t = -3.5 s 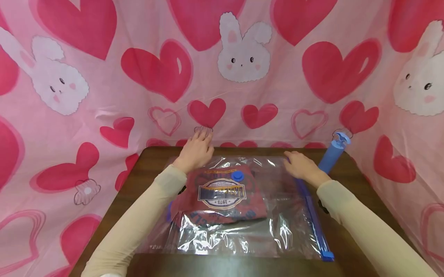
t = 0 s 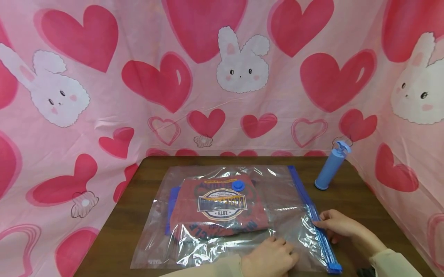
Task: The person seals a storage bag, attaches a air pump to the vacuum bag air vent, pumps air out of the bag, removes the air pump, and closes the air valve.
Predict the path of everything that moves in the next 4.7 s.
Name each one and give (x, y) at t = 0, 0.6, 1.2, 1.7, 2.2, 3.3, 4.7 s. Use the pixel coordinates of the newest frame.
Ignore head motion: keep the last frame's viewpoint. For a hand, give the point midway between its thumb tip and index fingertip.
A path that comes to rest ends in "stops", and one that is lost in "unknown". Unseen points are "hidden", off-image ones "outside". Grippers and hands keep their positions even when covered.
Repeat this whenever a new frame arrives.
small blue slider clip: (335, 267) (335, 267) (335, 267) (335, 267) (335, 267) (319, 252) (320, 246)
left hand: (292, 268) (289, 270) (280, 275) outside (321, 276) (309, 263) (310, 256)
right hand: (321, 227) (322, 231) (321, 236) (320, 234) (323, 232) (325, 260) (321, 252)

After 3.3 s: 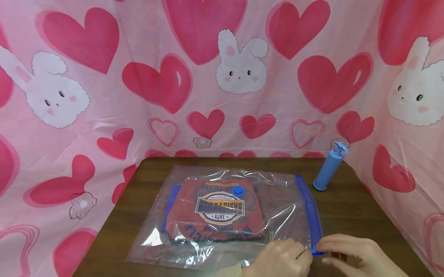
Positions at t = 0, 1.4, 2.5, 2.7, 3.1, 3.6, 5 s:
small blue slider clip: (318, 252) (319, 245) (316, 240) (316, 239) stops
left hand: (308, 263) (310, 256) (311, 255) (313, 251) (311, 255) (313, 254) (315, 257)
right hand: (323, 260) (320, 251) (319, 246) (318, 246) (316, 246) (317, 242) (318, 240)

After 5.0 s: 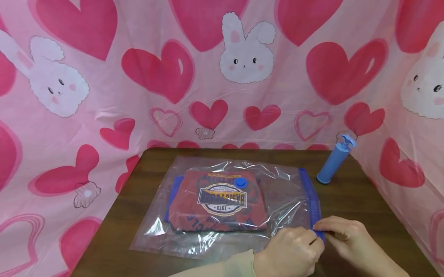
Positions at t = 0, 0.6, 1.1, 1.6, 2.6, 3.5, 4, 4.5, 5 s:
small blue slider clip: (318, 230) (319, 230) (319, 229) (317, 227) (316, 223) (316, 220) (315, 217) (316, 215) (314, 211)
right hand: (321, 235) (321, 234) (321, 233) (320, 231) (320, 229) (320, 225) (319, 222) (319, 219) (317, 215)

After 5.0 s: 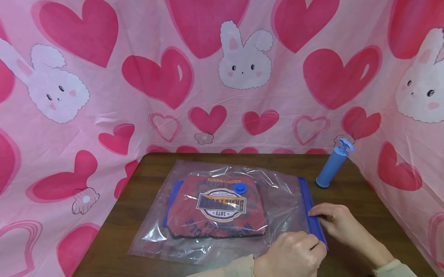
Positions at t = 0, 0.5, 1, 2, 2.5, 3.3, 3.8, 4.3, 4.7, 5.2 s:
small blue slider clip: (313, 215) (312, 213) (311, 211) (309, 207) (309, 205) (308, 202) (307, 200) (306, 196) (305, 193) (304, 190)
right hand: (316, 219) (315, 216) (313, 214) (311, 210) (311, 208) (309, 205) (308, 203) (307, 199) (306, 196) (305, 192)

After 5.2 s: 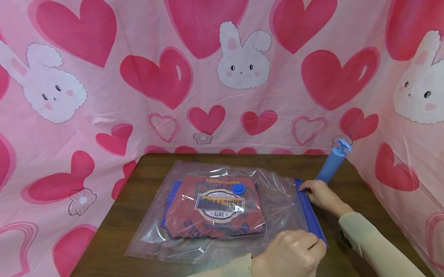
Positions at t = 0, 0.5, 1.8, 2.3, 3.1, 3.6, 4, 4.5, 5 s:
small blue slider clip: (302, 190) (300, 186) (296, 178) (292, 170) stops
left hand: (321, 255) (322, 257) (322, 256) (326, 260) (284, 229) (165, 181) (152, 191) stops

